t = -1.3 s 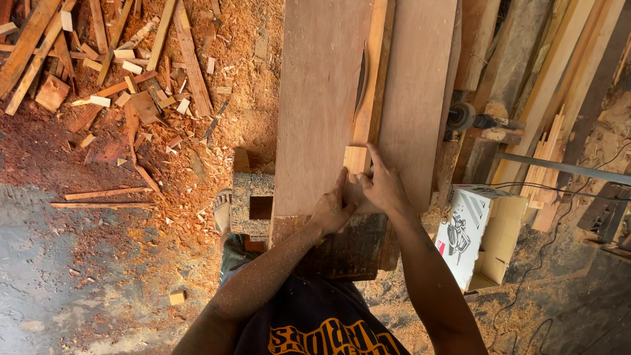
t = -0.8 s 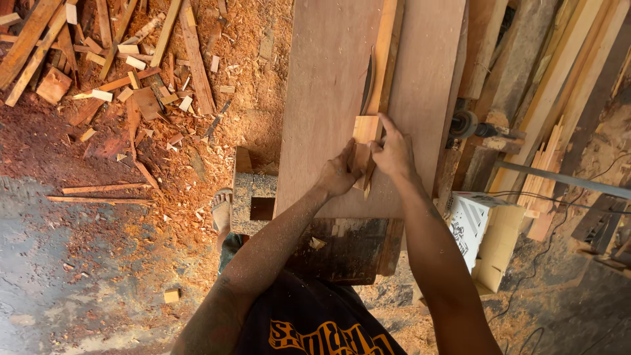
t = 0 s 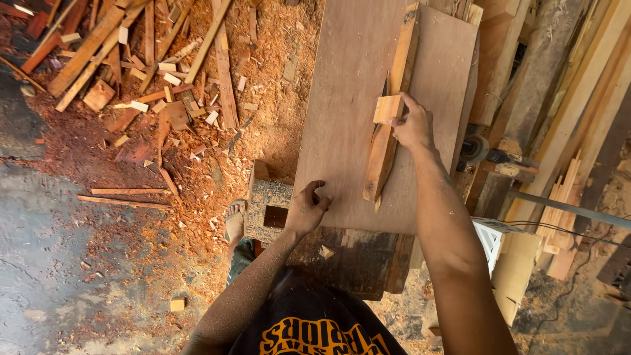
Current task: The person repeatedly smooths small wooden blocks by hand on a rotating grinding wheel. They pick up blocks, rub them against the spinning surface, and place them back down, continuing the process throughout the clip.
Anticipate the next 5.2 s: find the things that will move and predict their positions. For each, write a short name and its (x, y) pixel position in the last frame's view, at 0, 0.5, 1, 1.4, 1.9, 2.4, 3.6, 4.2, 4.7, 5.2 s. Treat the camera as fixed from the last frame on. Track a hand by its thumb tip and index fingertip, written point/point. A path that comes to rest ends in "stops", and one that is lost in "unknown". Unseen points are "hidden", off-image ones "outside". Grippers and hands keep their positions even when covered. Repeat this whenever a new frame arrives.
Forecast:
small wooden block: (388, 109) (361, 208) (371, 226) (388, 218) (365, 205) (373, 173) (387, 112) (368, 225) (367, 238) (373, 218)
left hand: (328, 198)/(320, 184) (359, 213)/(351, 196) (365, 234)/(356, 223) (325, 194)/(326, 187) (363, 208)/(354, 189) (364, 209)/(356, 180) (348, 220)/(338, 196) (363, 226)/(357, 205) (355, 235)/(346, 228) (365, 223)/(367, 216)
right hand: (392, 122)/(404, 92) (366, 227)/(378, 199) (372, 232)/(386, 222) (386, 233)/(397, 222) (370, 223)/(381, 188) (379, 190)/(387, 159) (395, 124)/(403, 95) (366, 242)/(383, 219) (370, 239)/(375, 232) (377, 229)/(384, 219)

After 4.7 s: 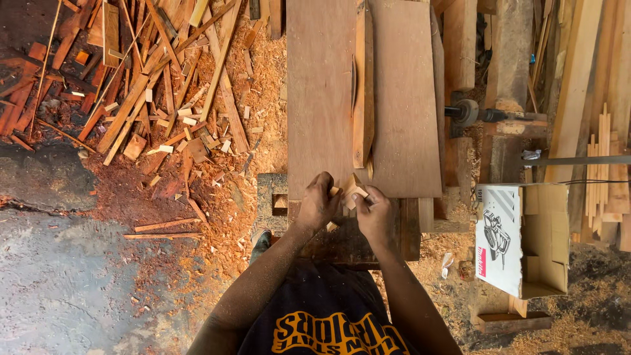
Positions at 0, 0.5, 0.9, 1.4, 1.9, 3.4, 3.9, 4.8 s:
small wooden block: (353, 194) (353, 173) (348, 163) (348, 129) (350, 101) (358, 178) (342, 183) (352, 121)
left hand: (340, 193)/(331, 188) (347, 179)/(349, 175) (342, 161)/(348, 160) (352, 160)/(347, 141) (354, 147)/(345, 128) (306, 156)/(306, 160) (336, 175)/(343, 176) (355, 155)/(345, 130)
right hand: (356, 196)/(360, 189) (358, 181)/(363, 171) (355, 175)/(359, 145) (355, 138)/(359, 112) (357, 108)/(361, 81) (359, 192)/(376, 172) (355, 194)/(365, 157) (357, 131)/(363, 106)

